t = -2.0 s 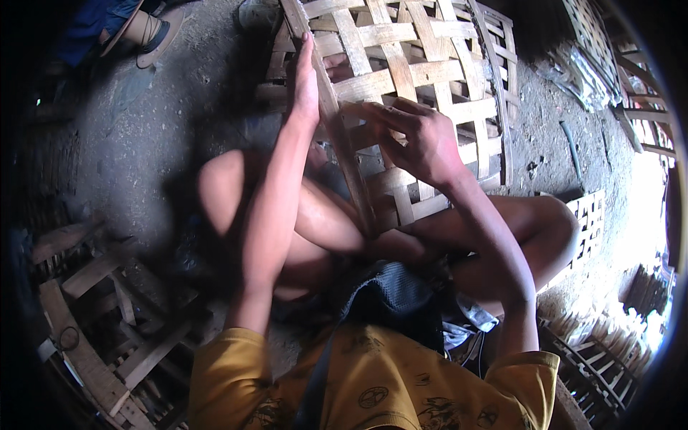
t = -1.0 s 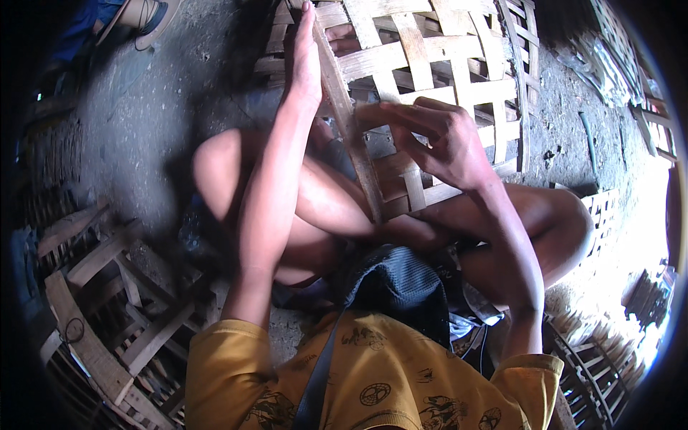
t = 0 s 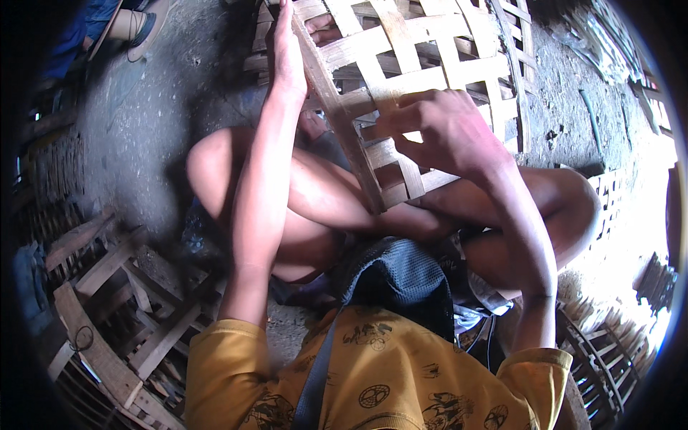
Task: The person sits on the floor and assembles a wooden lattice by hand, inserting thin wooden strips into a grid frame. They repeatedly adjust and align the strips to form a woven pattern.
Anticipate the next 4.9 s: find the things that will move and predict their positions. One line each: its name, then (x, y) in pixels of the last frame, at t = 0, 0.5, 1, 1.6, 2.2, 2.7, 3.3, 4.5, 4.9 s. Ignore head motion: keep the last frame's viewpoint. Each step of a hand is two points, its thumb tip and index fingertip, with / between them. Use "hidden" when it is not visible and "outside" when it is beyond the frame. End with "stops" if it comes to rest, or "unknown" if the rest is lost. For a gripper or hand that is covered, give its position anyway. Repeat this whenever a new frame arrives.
woven bamboo lattice panel: hidden (392, 45) (392, 49) (387, 43) (383, 44) (378, 46) (377, 42) (386, 19) (389, 11)
short thin bamboo strip: (376, 131) (366, 90) (349, 96) (352, 91) (368, 90) (428, 47) (449, 57) (500, 7) (490, 3)
right hand: (403, 132)/(380, 124) (396, 104)/(382, 85) (378, 110)/(369, 97) (392, 113)/(375, 91) (405, 99)/(397, 85) (456, 76)/(446, 59) (469, 82)/(455, 60) (509, 19)/(504, 2) (504, 13)/outside

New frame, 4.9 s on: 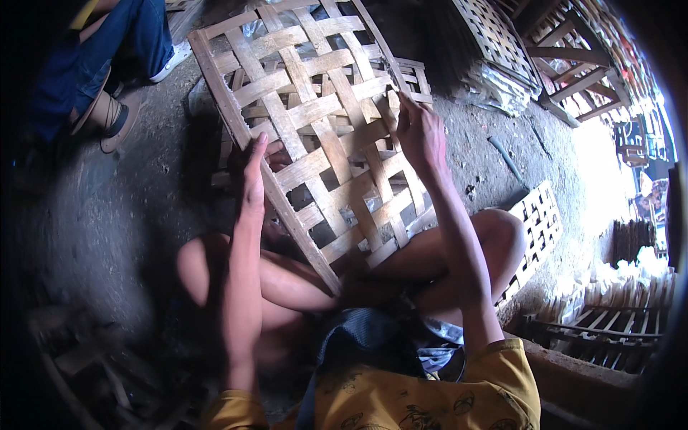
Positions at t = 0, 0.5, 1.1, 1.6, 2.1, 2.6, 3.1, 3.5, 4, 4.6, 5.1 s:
woven bamboo lattice panel: (320, 129) (320, 129) (316, 126) (327, 133) (323, 138) (319, 135) (321, 132) (323, 132) (321, 133) (327, 133) (307, 113)
short thin bamboo strip: (393, 101) (403, 114) (401, 105) (401, 113) (408, 111) (399, 113) (408, 110) (409, 108) (398, 112) (435, 118) (442, 96)
left hand: (261, 132)/(267, 131) (262, 131)/(270, 129) (260, 132)/(269, 132) (261, 132)/(269, 133) (252, 133)/(261, 134) (261, 130)/(271, 130) (263, 131)/(273, 132) (263, 130)/(274, 131) (259, 131)/(269, 131) (255, 130)/(265, 127) (238, 143)/(242, 133)
right hand: (404, 107)/(400, 93) (413, 116)/(408, 108) (410, 107)/(407, 101) (411, 116)/(402, 118) (422, 121)/(414, 108) (411, 125)/(404, 109) (422, 129)/(416, 107) (419, 118)/(414, 107) (409, 124)/(399, 110) (421, 125)/(428, 135) (420, 101)/(413, 104)

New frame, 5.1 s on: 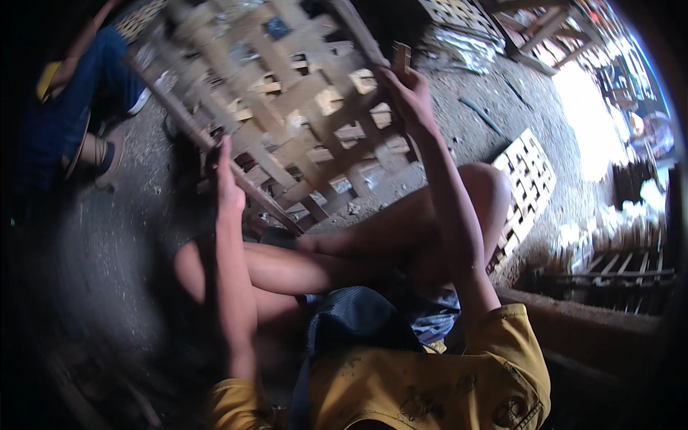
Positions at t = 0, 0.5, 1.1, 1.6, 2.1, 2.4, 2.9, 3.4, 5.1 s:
woven bamboo lattice panel: (277, 102) (230, 107) (275, 99) (293, 106) (276, 109) (274, 109) (276, 104) (269, 104) (283, 116)
short thin bamboo strip: (401, 60) (373, 87) (434, 95) (441, 79) (441, 80) (434, 83) (445, 97) (455, 111) (481, 127)
left hand: (221, 141)/(227, 133) (192, 171)/(207, 145) (188, 156)/(202, 142) (183, 173)/(202, 156) (181, 188)/(185, 170) (181, 186)/(189, 166) (181, 185)/(202, 165) (179, 186)/(193, 163) (182, 174)/(197, 157)
right hand: (379, 69)/(376, 74) (364, 111)/(376, 94) (425, 97)/(423, 89) (448, 89)/(444, 82) (446, 95)/(444, 81) (437, 97)/(445, 84) (429, 103)/(444, 99) (436, 108)/(454, 99) (494, 96)/(474, 81)

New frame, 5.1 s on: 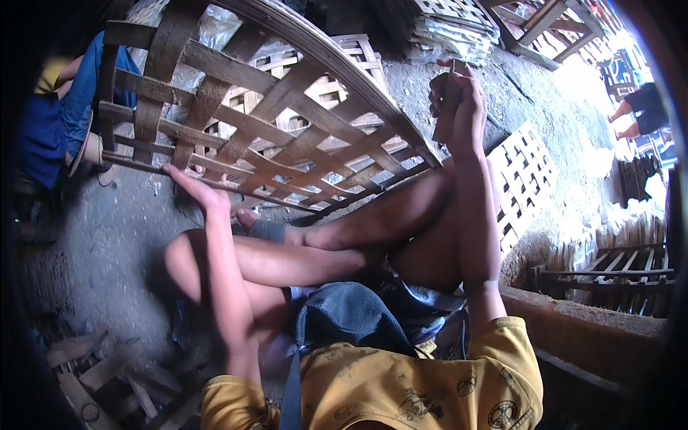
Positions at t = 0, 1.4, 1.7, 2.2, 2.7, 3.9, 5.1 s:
woven bamboo lattice panel: (258, 113) (268, 133) stops
short thin bamboo strip: (448, 105) (316, 140) (314, 153) (311, 152) (294, 170) (319, 194) (288, 160)
left hand: (162, 169)/(178, 155) (298, 153)/(315, 170) (307, 159)/(308, 172) (300, 164)/(297, 178) (296, 182)/(288, 196) (314, 201)/(313, 204) (267, 160)/(289, 149)
right hand: (459, 72)/(438, 60) (325, 142)/(323, 138) (332, 145)/(326, 142) (325, 146)/(319, 138) (311, 181)/(305, 171) (326, 204)/(323, 202) (299, 160)/(296, 166)

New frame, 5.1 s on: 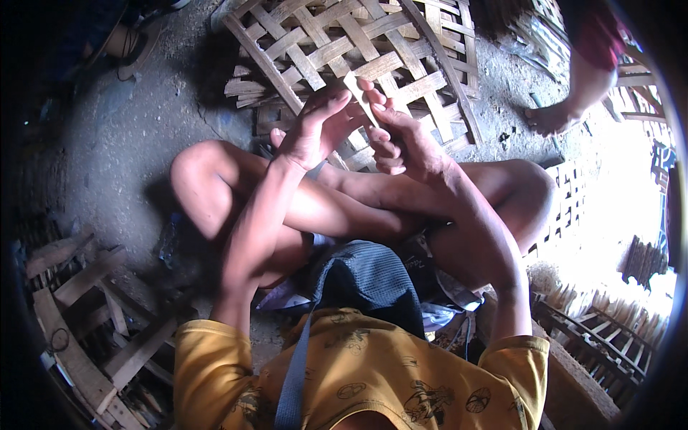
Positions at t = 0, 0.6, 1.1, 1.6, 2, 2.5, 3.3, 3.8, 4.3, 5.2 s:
woven bamboo lattice panel: (346, 64) (346, 64) (346, 64) (346, 64) (346, 64) (346, 64) (346, 64) (346, 64) (351, 67) (384, 42)
short thin bamboo strip: (362, 101) (347, 98) (357, 95) (351, 98) (348, 87) (359, 83) (350, 125) (466, 79) (458, 66) (478, 63)
left hand: (341, 94)/(369, 90) (332, 86)/(348, 96) (349, 77)/(361, 92) (336, 72)/(363, 90) (334, 69)/(363, 79) (352, 84)/(351, 85) (356, 80)/(363, 104) (302, 62)/(312, 80) (280, 76)/(253, 85) (298, 52)/(280, 50)
right hand: (373, 105)/(366, 111) (361, 101)/(371, 143) (360, 107)/(354, 133) (361, 108)/(357, 138) (360, 102)/(360, 126) (370, 95)/(374, 86) (367, 99)/(367, 86) (497, 73)/(500, 64) (463, 60)/(462, 56) (484, 66)/(484, 63)

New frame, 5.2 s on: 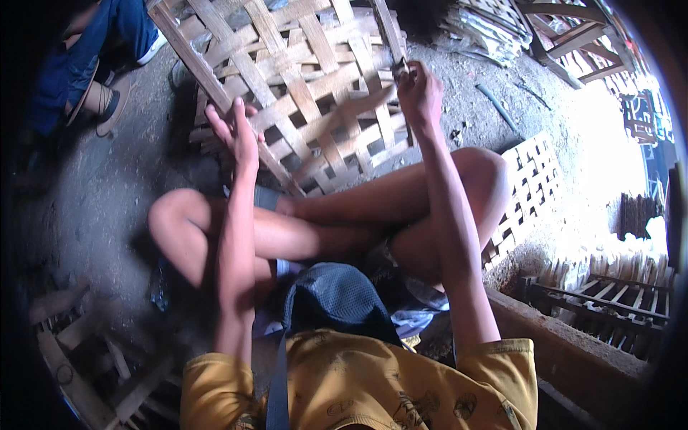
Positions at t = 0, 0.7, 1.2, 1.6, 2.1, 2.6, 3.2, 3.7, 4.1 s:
woven bamboo lattice panel: (296, 75) (302, 84) (306, 86) (294, 84) (292, 80) (275, 81) (277, 96) (282, 103) (283, 100)
short thin bamboo strip: (403, 69) (394, 89) (402, 109) (407, 104) (399, 83) (380, 95) (349, 128) (356, 130) (364, 131)
left hand: (238, 100)/(225, 100) (255, 100)/(241, 101) (265, 96)/(248, 97) (256, 98)/(240, 102) (243, 95)/(232, 99) (207, 87)/(194, 92) (201, 91)/(184, 103) (203, 91)/(189, 101) (204, 96)/(185, 108)
right hand: (408, 71)/(409, 67) (413, 97)/(407, 94) (416, 117)/(412, 114) (417, 110)/(412, 103) (412, 95)/(401, 85) (400, 103)/(389, 94) (361, 130)/(348, 126) (372, 131)/(361, 128) (369, 134)/(361, 133)

